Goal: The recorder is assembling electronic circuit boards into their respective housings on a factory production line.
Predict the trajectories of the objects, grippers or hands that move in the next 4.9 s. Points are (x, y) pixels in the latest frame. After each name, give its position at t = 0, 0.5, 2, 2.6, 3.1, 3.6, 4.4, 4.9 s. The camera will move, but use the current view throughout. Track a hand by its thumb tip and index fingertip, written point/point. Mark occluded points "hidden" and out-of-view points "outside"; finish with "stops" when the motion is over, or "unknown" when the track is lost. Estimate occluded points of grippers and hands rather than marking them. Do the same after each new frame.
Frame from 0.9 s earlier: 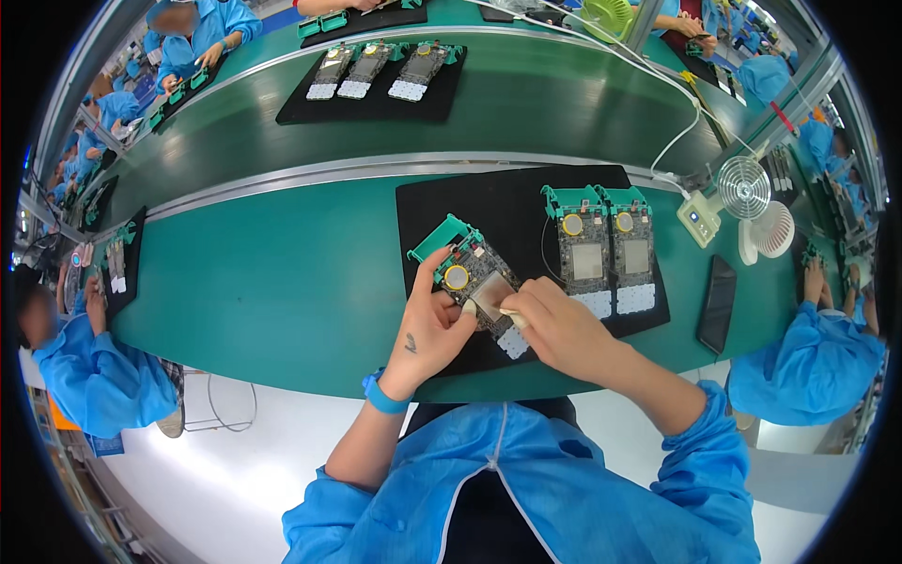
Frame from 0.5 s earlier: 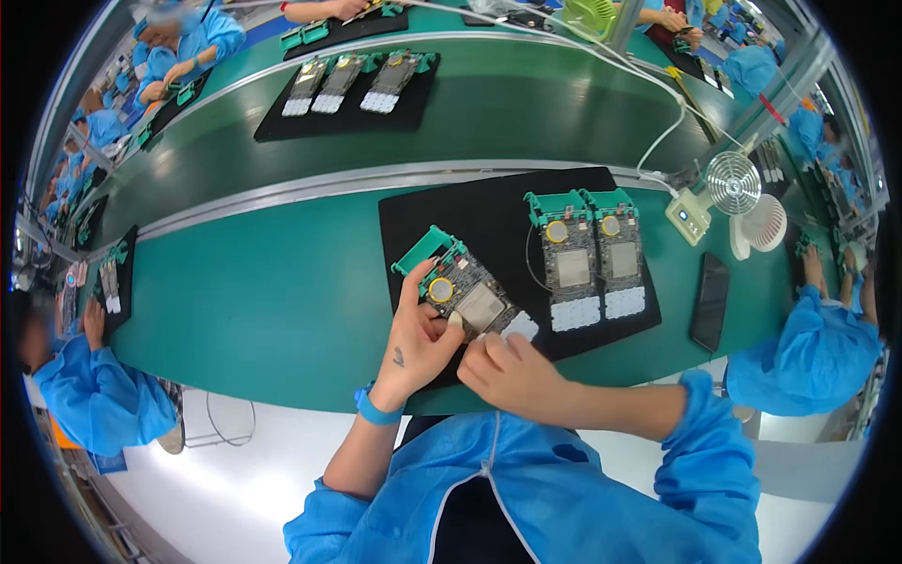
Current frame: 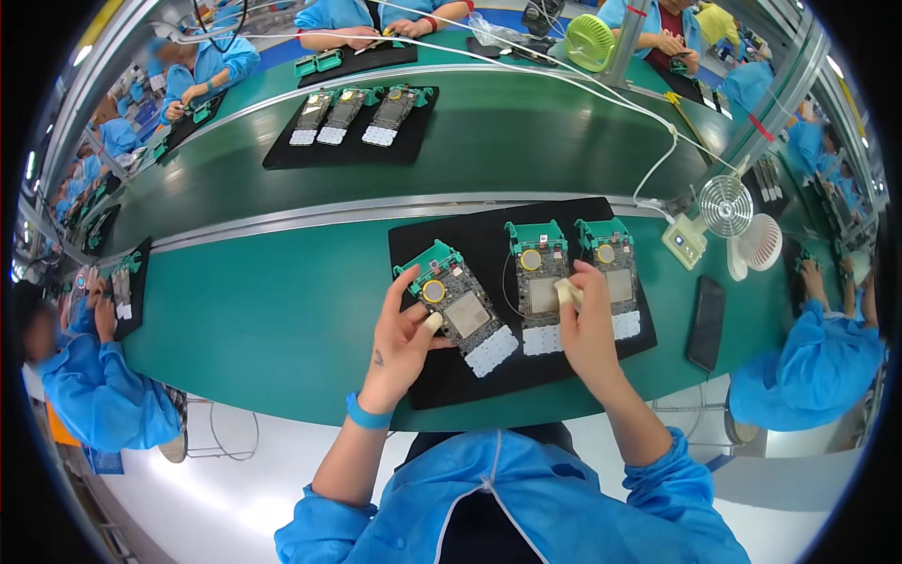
circuit board with green housing and white keypad: (458, 307) (542, 296) (571, 265) stops
circuit board with green housing and white keypad: (541, 285) (537, 245) (479, 302) (499, 309) (486, 314) (478, 324) (485, 330) (486, 330)
left hand: (433, 320)/(418, 267) (540, 272)/(529, 225) (491, 350)/(481, 352) (484, 321)/(475, 279) (488, 327)/(471, 280) (480, 332)/(470, 288) (484, 329)/(476, 291) (486, 328)/(482, 290)
right hand: (568, 295)/(571, 282) (557, 250)/(556, 234) (511, 355)/(519, 336) (523, 316)/(520, 300) (502, 312)/(496, 295) (501, 320)/(495, 303) (509, 321)/(502, 304) (511, 310)/(503, 303)

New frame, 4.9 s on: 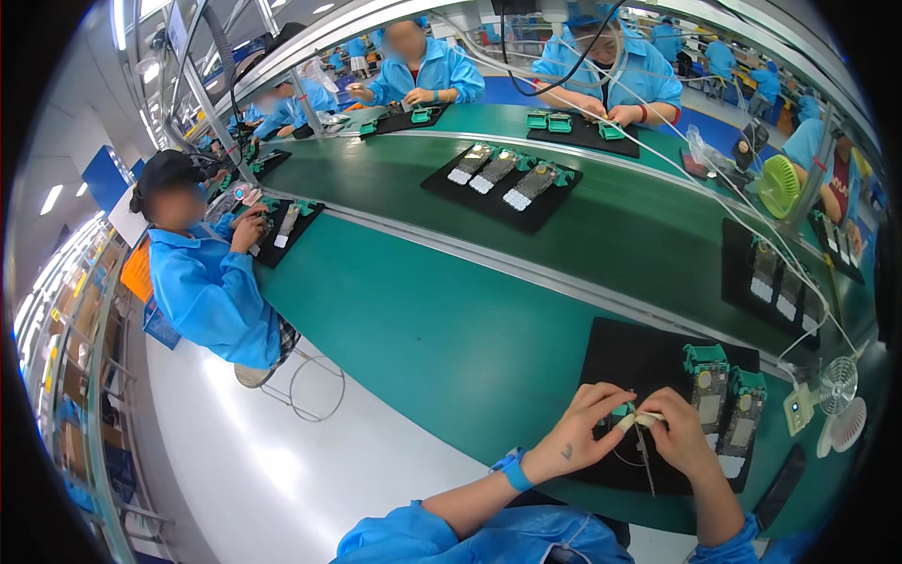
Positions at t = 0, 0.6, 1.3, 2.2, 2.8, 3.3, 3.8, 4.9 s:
circuit board with green housing and white keypad: (636, 430) (639, 433) (627, 438) (613, 421) (622, 444) (624, 445) (617, 445) (628, 442)
left hand: (620, 428)/(634, 396) (622, 429)/(635, 397) (607, 420)/(621, 401) (606, 403)/(615, 388) (614, 415)/(610, 400) (613, 416)/(610, 400) (589, 421)/(604, 404) (614, 432)/(626, 411)
right hand: (645, 422)/(644, 413) (641, 420)/(644, 413) (630, 419)/(628, 409) (615, 435)/(622, 416) (628, 466)/(642, 449) (632, 468)/(647, 449) (635, 473)/(645, 453) (648, 482)/(652, 470)

